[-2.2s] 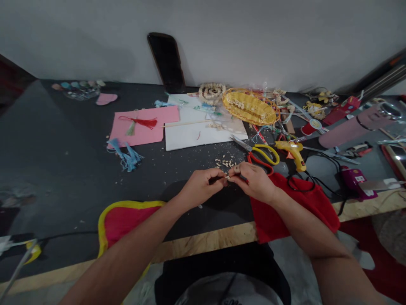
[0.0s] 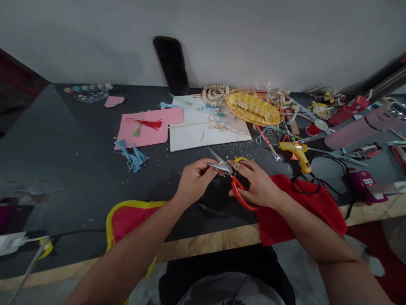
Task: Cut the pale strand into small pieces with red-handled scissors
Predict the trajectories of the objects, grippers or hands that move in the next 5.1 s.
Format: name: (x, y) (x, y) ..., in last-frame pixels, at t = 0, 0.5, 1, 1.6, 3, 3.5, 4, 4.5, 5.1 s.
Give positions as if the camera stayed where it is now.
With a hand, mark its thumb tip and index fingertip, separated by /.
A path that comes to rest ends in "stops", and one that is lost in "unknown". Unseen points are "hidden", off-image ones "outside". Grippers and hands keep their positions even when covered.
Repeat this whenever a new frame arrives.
left hand: (219, 167)/(222, 169) (220, 167)/(220, 171) (221, 168)/(222, 173) (223, 172)/(221, 175) (222, 168)/(220, 170) (224, 174)/(218, 175) (225, 175)/(219, 176) (226, 170)/(222, 174) (225, 175)/(222, 177)

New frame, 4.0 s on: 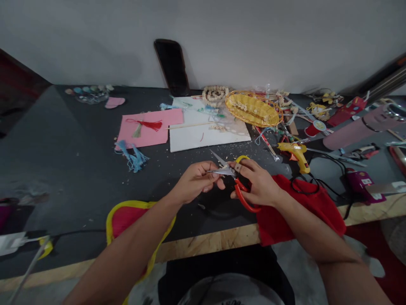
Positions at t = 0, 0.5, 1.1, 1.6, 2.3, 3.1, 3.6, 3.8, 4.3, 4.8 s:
right hand: (231, 196)/(227, 164) (229, 193)/(228, 165) (229, 197)/(227, 163) (229, 191)/(229, 164) (229, 195)/(228, 167) (228, 197)/(226, 167) (227, 194)/(230, 164) (229, 199)/(227, 166) (228, 197)/(228, 170) (230, 200)/(227, 175)

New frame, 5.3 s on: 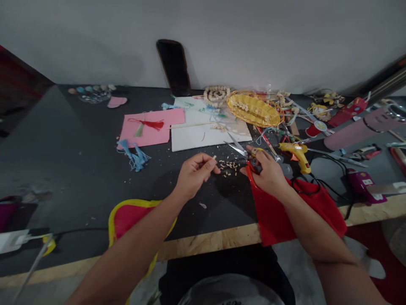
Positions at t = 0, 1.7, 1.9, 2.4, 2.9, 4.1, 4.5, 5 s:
short pale strand: (213, 158) hidden hidden (207, 152) (204, 150) (202, 150) (201, 149) (206, 152)
left hand: (216, 160)/(214, 166) (216, 150)/(220, 152) (218, 157)/(221, 158) (212, 153)/(213, 156) (208, 154)/(211, 152) (206, 152)/(210, 151) (206, 152)/(209, 150) (210, 155)/(213, 154)
right hand: (242, 170)/(246, 148) (244, 164)/(246, 148) (244, 164)/(246, 147) (247, 164)/(247, 148) (252, 164)/(249, 153) (232, 164)/(229, 164) (237, 155)/(229, 158) (238, 169)/(237, 170)

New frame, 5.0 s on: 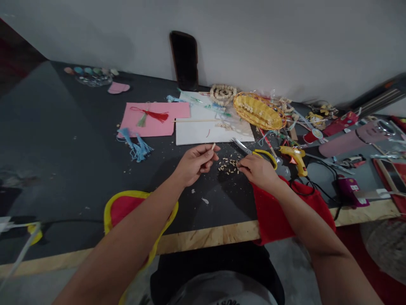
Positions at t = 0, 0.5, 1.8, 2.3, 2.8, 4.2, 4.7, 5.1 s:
scissors with red and yellow handles: (253, 154) (253, 154) (253, 154) (253, 154) (253, 154) (253, 152) (238, 163) (235, 166)
short pale strand: (213, 147) (218, 152) (232, 169) (233, 173) (234, 174) (219, 153) (217, 153) (219, 161)
left hand: (217, 151)/(219, 150) (222, 156)/(224, 156) (236, 170)/(235, 172) (236, 173)/(234, 179) (234, 175)/(233, 185) (222, 154)/(221, 159) (221, 155)/(220, 158) (221, 160)/(222, 162)
right hand: (240, 168)/(238, 168) (238, 174)/(239, 173) (236, 169)/(237, 171) (235, 175)/(236, 175) (235, 176)/(238, 176) (255, 162)/(257, 151) (235, 185)/(236, 153) (233, 190)/(232, 158)

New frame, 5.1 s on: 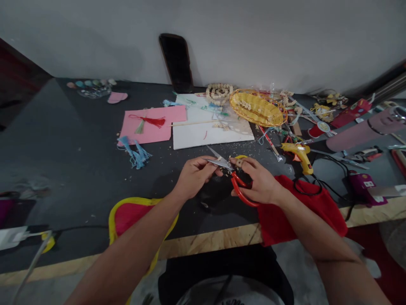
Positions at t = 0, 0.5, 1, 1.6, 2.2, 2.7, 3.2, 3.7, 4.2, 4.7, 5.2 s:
left hand: (218, 163)/(220, 164) (220, 163)/(221, 169) (221, 165)/(219, 168) (222, 166)/(218, 166) (222, 171)/(216, 173) (223, 173)/(214, 176) (222, 166)/(218, 166) (223, 169)/(217, 171) (223, 167)/(218, 169) (223, 170)/(218, 172) (223, 172)/(218, 175)

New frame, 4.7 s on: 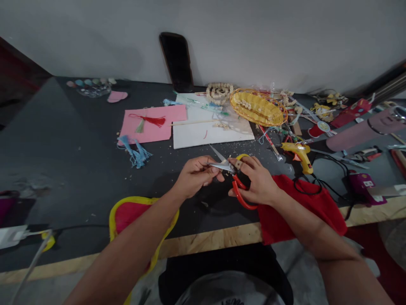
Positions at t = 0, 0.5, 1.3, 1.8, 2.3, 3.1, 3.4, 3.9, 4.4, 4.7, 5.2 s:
scissors with red and yellow handles: (233, 169) (232, 172) (232, 170) (233, 169) (232, 171) (232, 173) (233, 173) (235, 172) (256, 148) (253, 152) (258, 154)
short pale strand: (218, 167) (218, 169) (218, 169) (219, 166) (218, 168) (218, 171) (218, 170) (216, 167) (220, 161) (224, 167) (232, 174)
left hand: (223, 169)/(219, 171) (224, 171)/(218, 174) (224, 171)/(219, 175) (226, 168)/(222, 170) (224, 172)/(219, 173) (226, 174)/(218, 176) (226, 173)/(220, 176) (223, 168)/(216, 171) (222, 164)/(222, 165) (223, 168)/(225, 167) (226, 173)/(229, 174)
right hand: (229, 193)/(228, 160) (228, 194)/(226, 161) (227, 193)/(228, 161) (228, 189)/(229, 163) (227, 193)/(227, 161) (227, 192)/(226, 164) (227, 192)/(227, 166) (231, 189)/(229, 162) (257, 162)/(261, 144) (256, 165)/(258, 149) (234, 174)/(234, 177)

